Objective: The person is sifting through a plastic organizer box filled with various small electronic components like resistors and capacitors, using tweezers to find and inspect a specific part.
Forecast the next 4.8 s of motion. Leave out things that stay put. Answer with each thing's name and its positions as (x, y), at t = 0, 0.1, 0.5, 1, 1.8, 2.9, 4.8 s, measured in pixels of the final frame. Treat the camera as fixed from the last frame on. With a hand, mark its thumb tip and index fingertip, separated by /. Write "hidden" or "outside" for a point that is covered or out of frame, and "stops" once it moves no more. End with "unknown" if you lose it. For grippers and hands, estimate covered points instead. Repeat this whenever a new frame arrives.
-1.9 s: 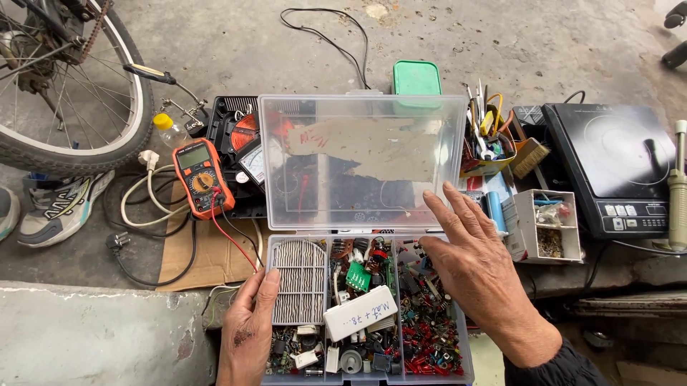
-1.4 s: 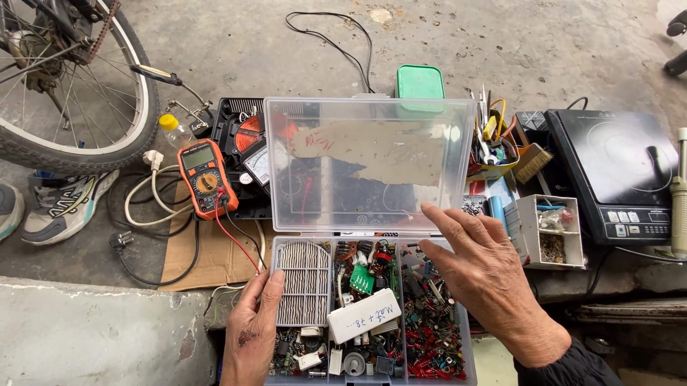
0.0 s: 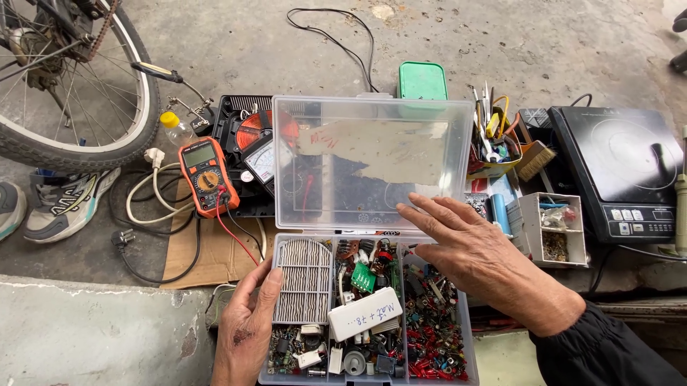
clear plastic organizer box with hinged lid: (370, 238) (371, 238) (379, 240) (379, 240) (379, 240) (379, 240) (351, 233)
tiny dark electronic component: hidden hidden (445, 254) (464, 288) (459, 291) (460, 289) hidden
left hand: (276, 280)/(275, 264) (275, 280)/(275, 264) (265, 283)/(259, 263) (465, 310)/(462, 290) (458, 311)/(458, 293) (450, 316)/(451, 291) unknown
right hand: (428, 264)/(423, 257) (424, 262)/(426, 258) (446, 271)/(445, 266) (479, 300)/(463, 283) (467, 303)/(455, 289) (475, 294)/(463, 281) (441, 326)/(435, 299)

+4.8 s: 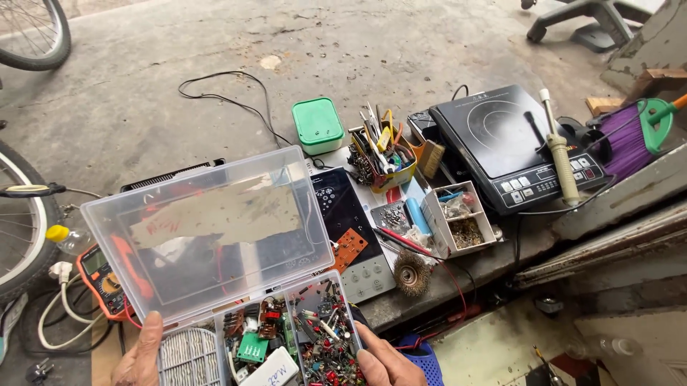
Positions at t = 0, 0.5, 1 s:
clear plastic organizer box with hinged lid: (234, 294) (121, 306) (24, 269)
right hand: (363, 356)/(356, 326) (304, 326)/(276, 306) (452, 245)/(426, 242)

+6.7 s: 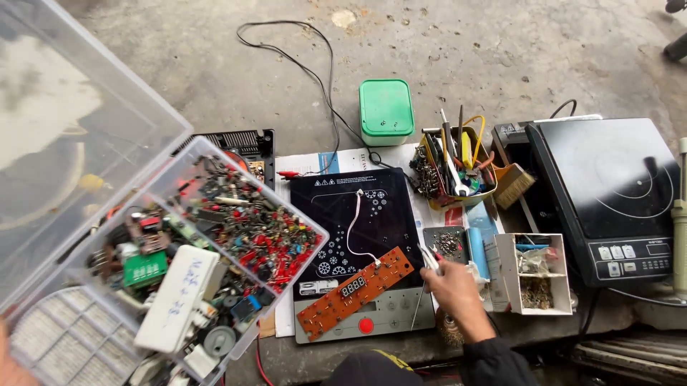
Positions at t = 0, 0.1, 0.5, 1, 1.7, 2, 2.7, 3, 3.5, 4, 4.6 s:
clear plastic organizer box with hinged lid: hidden (105, 233) (193, 294) (276, 375) (293, 376) (293, 365) (291, 362) stops
long metal tweezers: (427, 261) (422, 271) (483, 342) outside outside outside outside outside outside outside outside
right hand: (426, 273)/(430, 282) (421, 286)/(425, 298) (515, 369)/(513, 340) outside outside outside outside outside outside outside outside

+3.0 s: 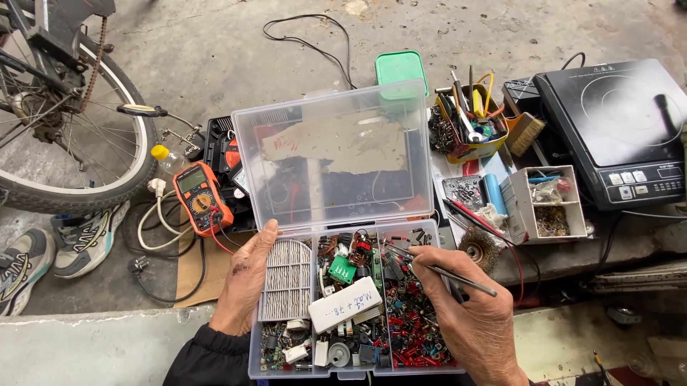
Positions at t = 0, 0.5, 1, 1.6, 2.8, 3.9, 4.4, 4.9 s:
long metal tweezers: (441, 270) (440, 269) (436, 265) (457, 275) (431, 271) (471, 251) stops
left hand: (271, 230)/(285, 240) (271, 230)/(287, 242) (270, 230)/(286, 244) (270, 230)/(287, 242) (264, 234)/(285, 247) (254, 239)/(279, 244) (256, 240)/(278, 245) (222, 256)/(207, 235)
right hand: (416, 279)/(414, 257) (415, 277)/(415, 259) (411, 273)/(411, 254) (432, 283)/(434, 267) (409, 280)/(410, 262) (470, 251)/(472, 241) (475, 253)/(468, 251) (475, 254)/(469, 245)

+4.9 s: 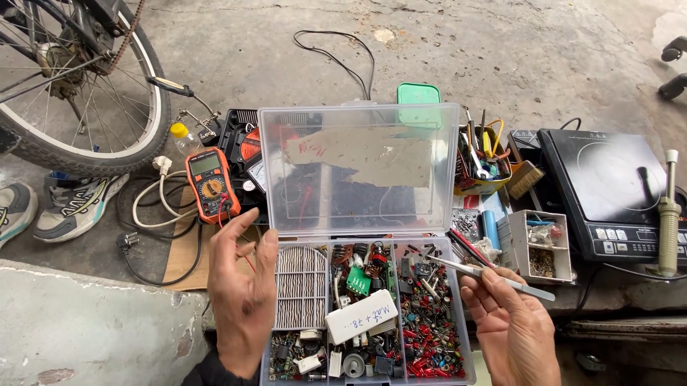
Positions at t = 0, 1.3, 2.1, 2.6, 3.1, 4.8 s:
long metal tweezers: (492, 278) (506, 288) (545, 308) (569, 320) (504, 307) hidden
tiny dark electronic component: hidden (432, 256) (449, 254) (459, 259) (467, 272) hidden
left hand: (273, 238)/(253, 216) (424, 263)/(426, 248) (439, 268)/(444, 250) (444, 272)/(454, 255) (462, 286)/(467, 268) unknown
right hand: (496, 277)/(489, 269) (497, 290)/(503, 281) (534, 304)/(537, 296) (567, 311)/(556, 299) (471, 296)/(478, 268) (467, 211)/(465, 204)

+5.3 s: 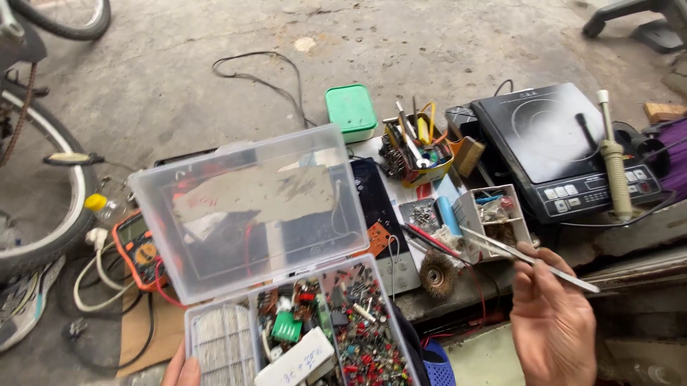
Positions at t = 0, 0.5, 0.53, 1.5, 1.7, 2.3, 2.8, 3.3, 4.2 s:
clear plastic organizer box with hinged lid: (275, 277) (249, 281) (246, 282) (256, 276) (256, 274) (254, 276) (263, 273) (266, 274) (252, 271)
long metal tweezers: (528, 258) (487, 299) (486, 300) (421, 311) (419, 312) (420, 306) (466, 287) (485, 270) (452, 298)
left hand: (196, 362)/(197, 338) (200, 354)/(196, 317) (200, 355)/(196, 318) (203, 350)/(201, 317) (202, 350)/(202, 315) (203, 349)/(205, 316) (212, 351)/(209, 320) (209, 351)/(209, 322) (203, 352)/(200, 317)
right hand: (543, 267)/(541, 253) (494, 311)/(500, 291) (488, 315)/(495, 292) (402, 326)/(419, 302) (398, 327)/(412, 303) (403, 319)/(416, 295) (459, 295)/(482, 284) (499, 283)/(509, 269) (434, 308)/(457, 289)

